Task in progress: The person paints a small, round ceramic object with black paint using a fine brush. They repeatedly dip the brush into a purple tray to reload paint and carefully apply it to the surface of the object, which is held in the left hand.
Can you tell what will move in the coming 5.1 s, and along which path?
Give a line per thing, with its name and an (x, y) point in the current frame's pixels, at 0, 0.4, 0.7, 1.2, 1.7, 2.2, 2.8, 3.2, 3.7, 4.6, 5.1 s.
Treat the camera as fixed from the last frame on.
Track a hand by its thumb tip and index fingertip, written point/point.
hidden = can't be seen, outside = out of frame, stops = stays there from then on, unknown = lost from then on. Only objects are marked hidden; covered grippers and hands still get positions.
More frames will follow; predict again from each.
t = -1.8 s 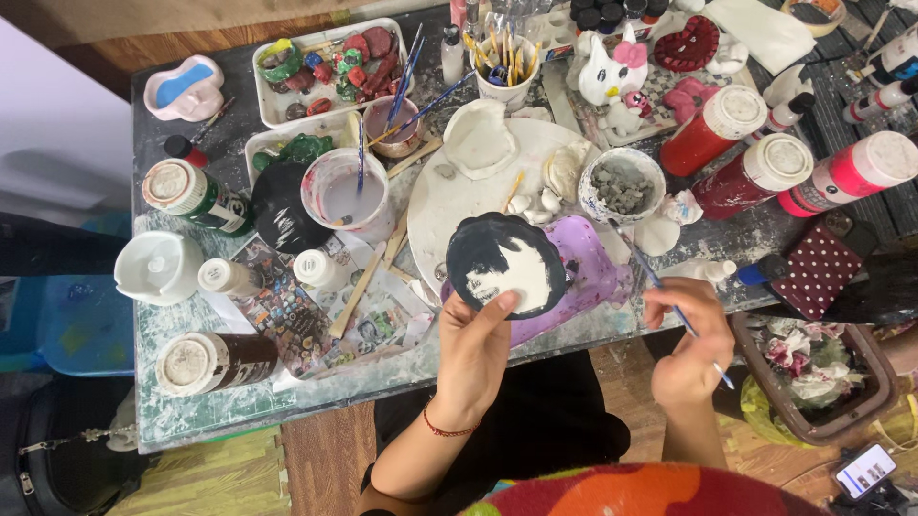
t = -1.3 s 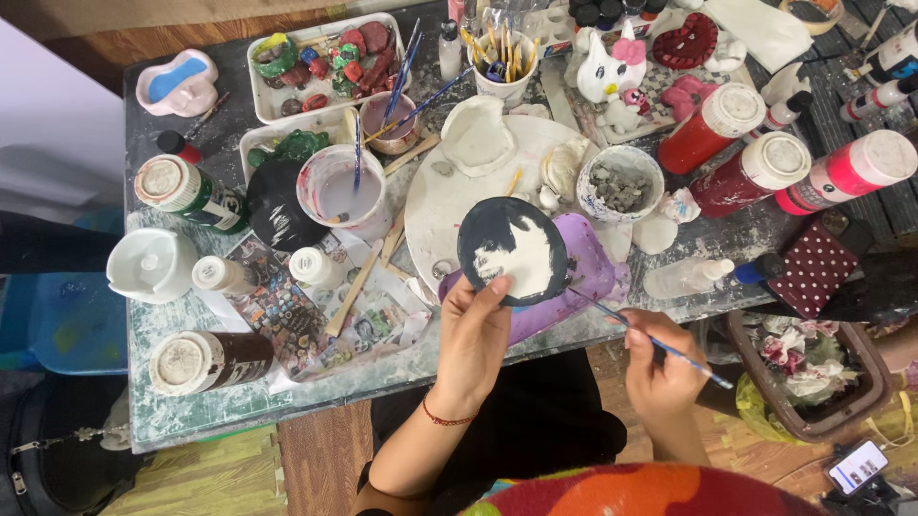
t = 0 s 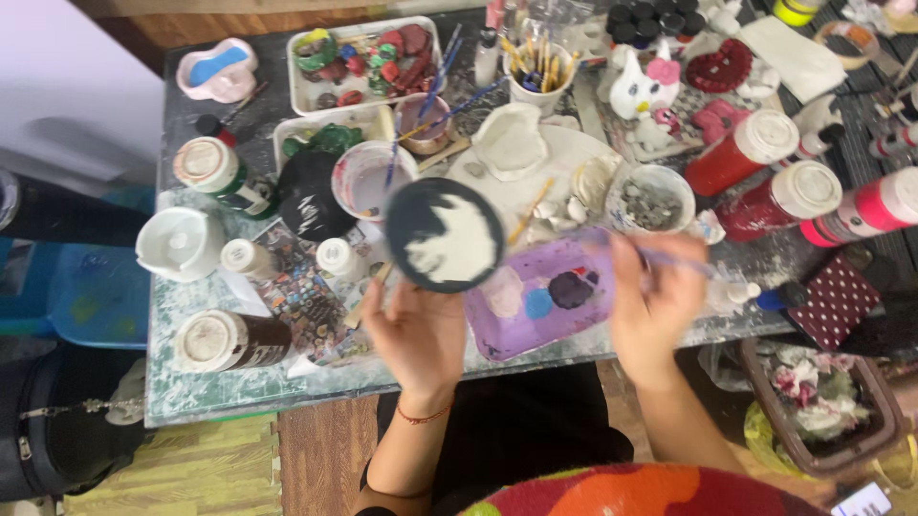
small black and white ceramic dish: (445, 235) (312, 223) (333, 219) (424, 216) (443, 227) stops
fine blue-handled paintbrush: (648, 254) (420, 147) (458, 146) (647, 314) (635, 368) (652, 377) (652, 381) (636, 376) (637, 392) (628, 379) (631, 385)
left hand: (369, 283)/(428, 243) (261, 302)/(309, 235) (283, 288)/(322, 233) (353, 269)/(406, 239) (376, 276)/(429, 249) (377, 280)/(431, 250) (375, 278)/(427, 245) (373, 278)/(427, 248) (373, 279)/(428, 253) (377, 281)/(429, 245) (379, 283)/(428, 248)
right hand: (617, 246)/(639, 242) (398, 155)/(417, 149) (450, 139)/(465, 141) (659, 312)/(675, 317) (625, 358)/(648, 362) (642, 370)/(671, 376) (635, 367)/(660, 368) (620, 363)/(645, 361) (620, 379)/(642, 378) (611, 367)/(633, 366) (609, 367)/(632, 367)

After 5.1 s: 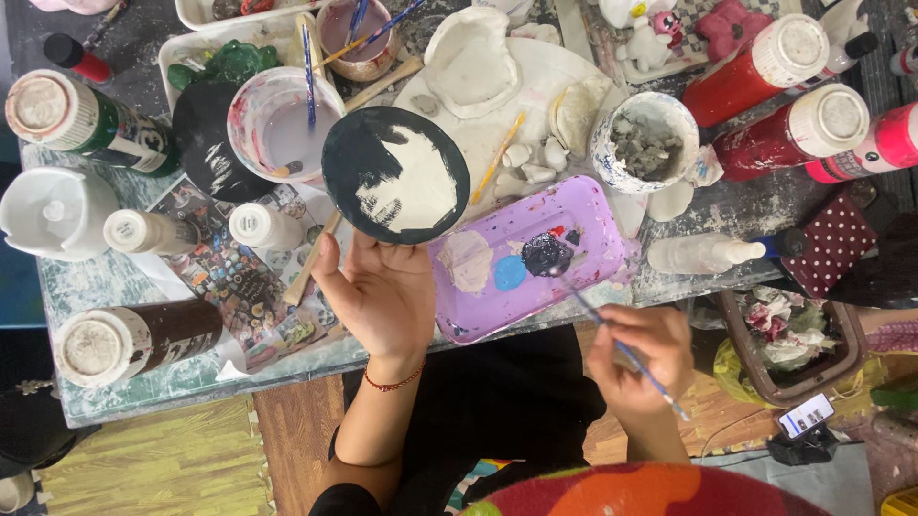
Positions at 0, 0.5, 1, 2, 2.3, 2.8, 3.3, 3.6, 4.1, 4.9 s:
small black and white ceramic dish: (396, 175) (401, 177) (403, 177) (406, 170) (404, 170) (408, 169) (410, 171) (412, 174) (416, 173) (427, 175)
fine blue-handled paintbrush: (618, 343) (603, 341) (605, 334) (615, 325) (617, 325) (622, 319) (631, 333) stops
left hand: (322, 243)/(379, 197) (325, 242)/(383, 190) (328, 243)/(387, 202) (331, 235)/(389, 193) (327, 232)/(388, 198) (330, 233)/(388, 199) (333, 236)/(394, 194) (337, 242)/(394, 212) (333, 230)/(399, 197) (344, 232)/(408, 179)
right hand: (595, 322)/(621, 325) (582, 324)/(606, 327) (586, 317)/(610, 319) (598, 314)/(625, 316) (599, 312)/(624, 313) (602, 305)/(626, 308) (607, 311)/(630, 314) (605, 312)/(630, 316) (618, 313)/(645, 317) (611, 312)/(636, 313)

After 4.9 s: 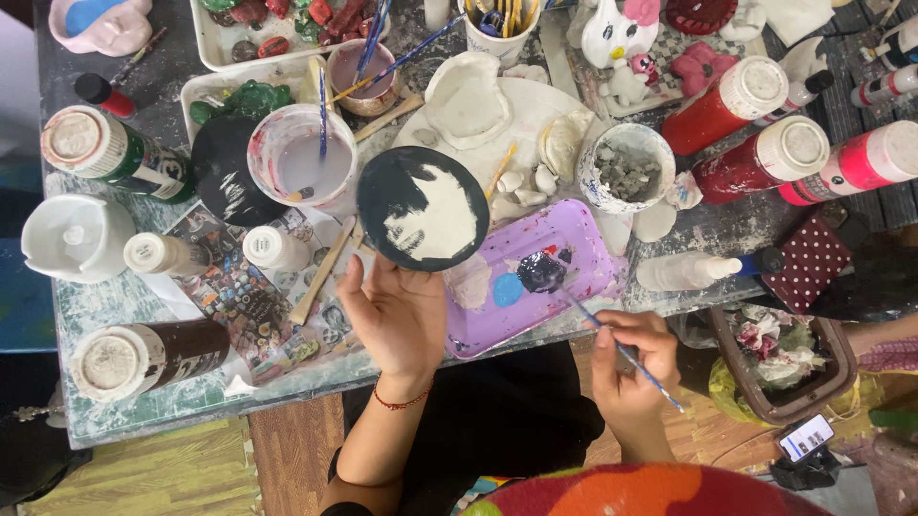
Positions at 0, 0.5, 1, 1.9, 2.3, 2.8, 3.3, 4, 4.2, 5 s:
small black and white ceramic dish: (422, 208) (490, 220) (513, 229) (515, 227) (513, 228) (516, 225) (512, 225) stops
fine blue-handled paintbrush: (617, 345) (674, 334) (569, 342) (595, 352) (649, 366) (623, 334) (601, 323) (559, 330) (577, 310) (568, 297)
left hand: (347, 260)/(404, 211) (402, 258)/(470, 228) (419, 264)/(488, 233) (422, 258)/(490, 231) (420, 258)/(490, 234) (421, 256)/(490, 230) (420, 256)/(488, 234) (419, 251)/(489, 228) stops
right hand: (597, 330)/(620, 330) (684, 335)/(701, 331) (566, 341)/(590, 340) (594, 339)/(606, 338) (629, 349)/(652, 331) (616, 327)/(646, 317) (585, 305)/(613, 303) (549, 307)/(573, 304) (547, 297)/(572, 291) (547, 284)/(573, 284)

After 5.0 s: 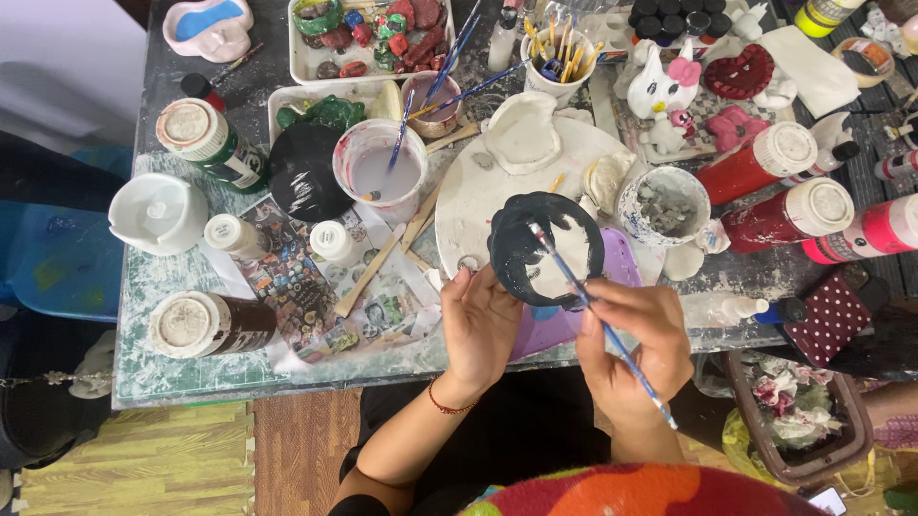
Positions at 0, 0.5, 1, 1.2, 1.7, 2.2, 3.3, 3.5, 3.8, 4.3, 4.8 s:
small black and white ceramic dish: (546, 249) (539, 247) (536, 243) (525, 242) (514, 242) (517, 242) (546, 253) stops
fine blue-handled paintbrush: (600, 320) (617, 330) (631, 335) (697, 382) (659, 353) (643, 345) (668, 346) (665, 352) (658, 355) (655, 361) (654, 367)
left hand: (459, 271)/(522, 253) (455, 271)/(519, 251) (452, 268)/(514, 250) (441, 267)/(497, 251) (435, 267)/(493, 243) (437, 268)/(493, 248) (459, 270)/(523, 255) stops
right hand: (579, 308)/(605, 307) (606, 316)/(632, 320) (619, 329)/(637, 326) (676, 357)/(689, 345) (642, 344)/(654, 340) (625, 335)/(639, 332) (652, 335)/(680, 330) (647, 327)/(672, 324) (637, 330)/(662, 327) (640, 335)/(661, 332) (638, 341)/(662, 337)

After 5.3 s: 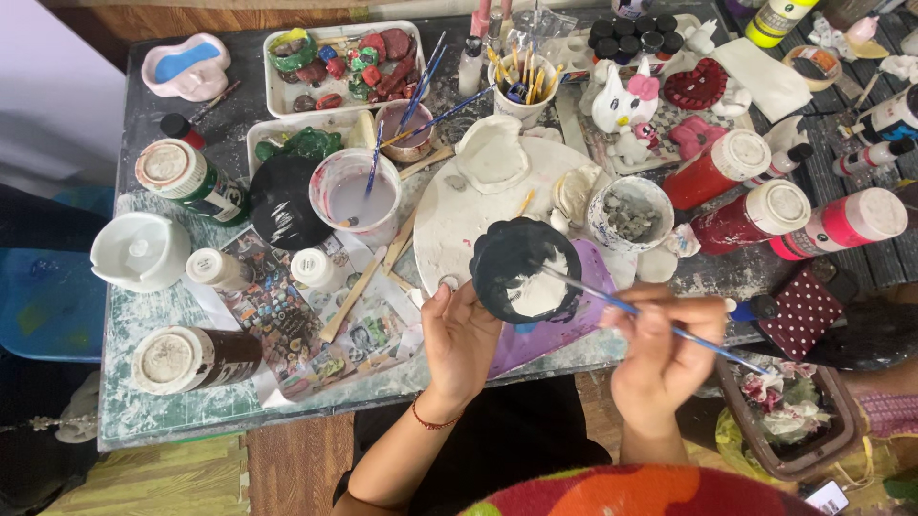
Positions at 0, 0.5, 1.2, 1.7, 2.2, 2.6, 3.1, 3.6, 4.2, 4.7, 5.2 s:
small black and white ceramic dish: (525, 269) (504, 254) (501, 253) (496, 251) (518, 267) (519, 267) (519, 269) (518, 267) (509, 261) stops
fine blue-handled paintbrush: (650, 318) (644, 355) (616, 380) (613, 382) (659, 372) (638, 366) (637, 374) (667, 404) (632, 369) (618, 368) (611, 363)
left hand: (440, 288)/(504, 272) (425, 280)/(482, 258) (422, 279)/(479, 252) (416, 280)/(474, 251) (429, 285)/(493, 271) (430, 285)/(492, 273) (430, 285)/(494, 272) (433, 284)/(493, 269) stops
right hand: (653, 307)/(662, 308) (647, 354)/(654, 349) (609, 368)/(621, 368) (613, 371)/(619, 370) (652, 371)/(679, 361) (625, 355)/(643, 353) (626, 363)/(641, 359) (651, 379)/(671, 377) (626, 363)/(637, 361) (603, 352)/(620, 355) (589, 339)/(606, 344)

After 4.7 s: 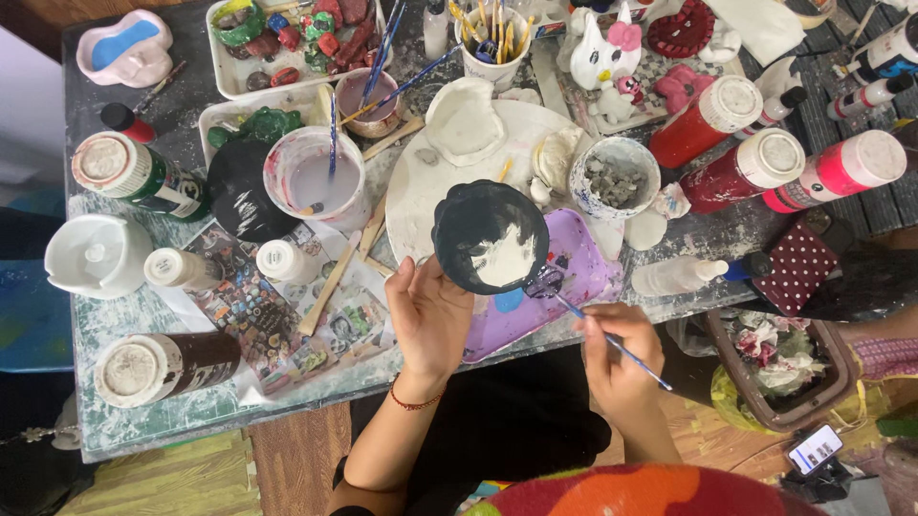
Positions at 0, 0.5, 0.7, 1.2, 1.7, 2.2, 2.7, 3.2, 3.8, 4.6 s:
small black and white ceramic dish: (491, 236) (489, 237) (489, 237) (487, 235) (485, 233) (498, 242) (506, 247) (506, 246) (507, 248) (489, 232)
fine blue-handled paintbrush: (607, 337) (599, 333) (602, 337) (615, 341) (624, 348) (668, 346) (628, 360) (638, 362) (662, 358) (651, 329)
left hand: (403, 263)/(465, 243) (403, 262)/(466, 241) (402, 264)/(465, 242) (400, 262)/(465, 239) (400, 262)/(461, 241) (409, 265)/(472, 245) (413, 267)/(480, 249) (414, 268)/(480, 251) (415, 270)/(482, 250) (402, 261)/(465, 239)
right hand: (591, 322)/(608, 324) (576, 310)/(593, 314) (586, 311)/(604, 320) (603, 322)/(619, 332) (618, 329)/(625, 340) (681, 336)/(680, 344) (629, 360)/(652, 355) (638, 358)/(649, 354) (661, 344)/(678, 341) (651, 320)/(668, 316)

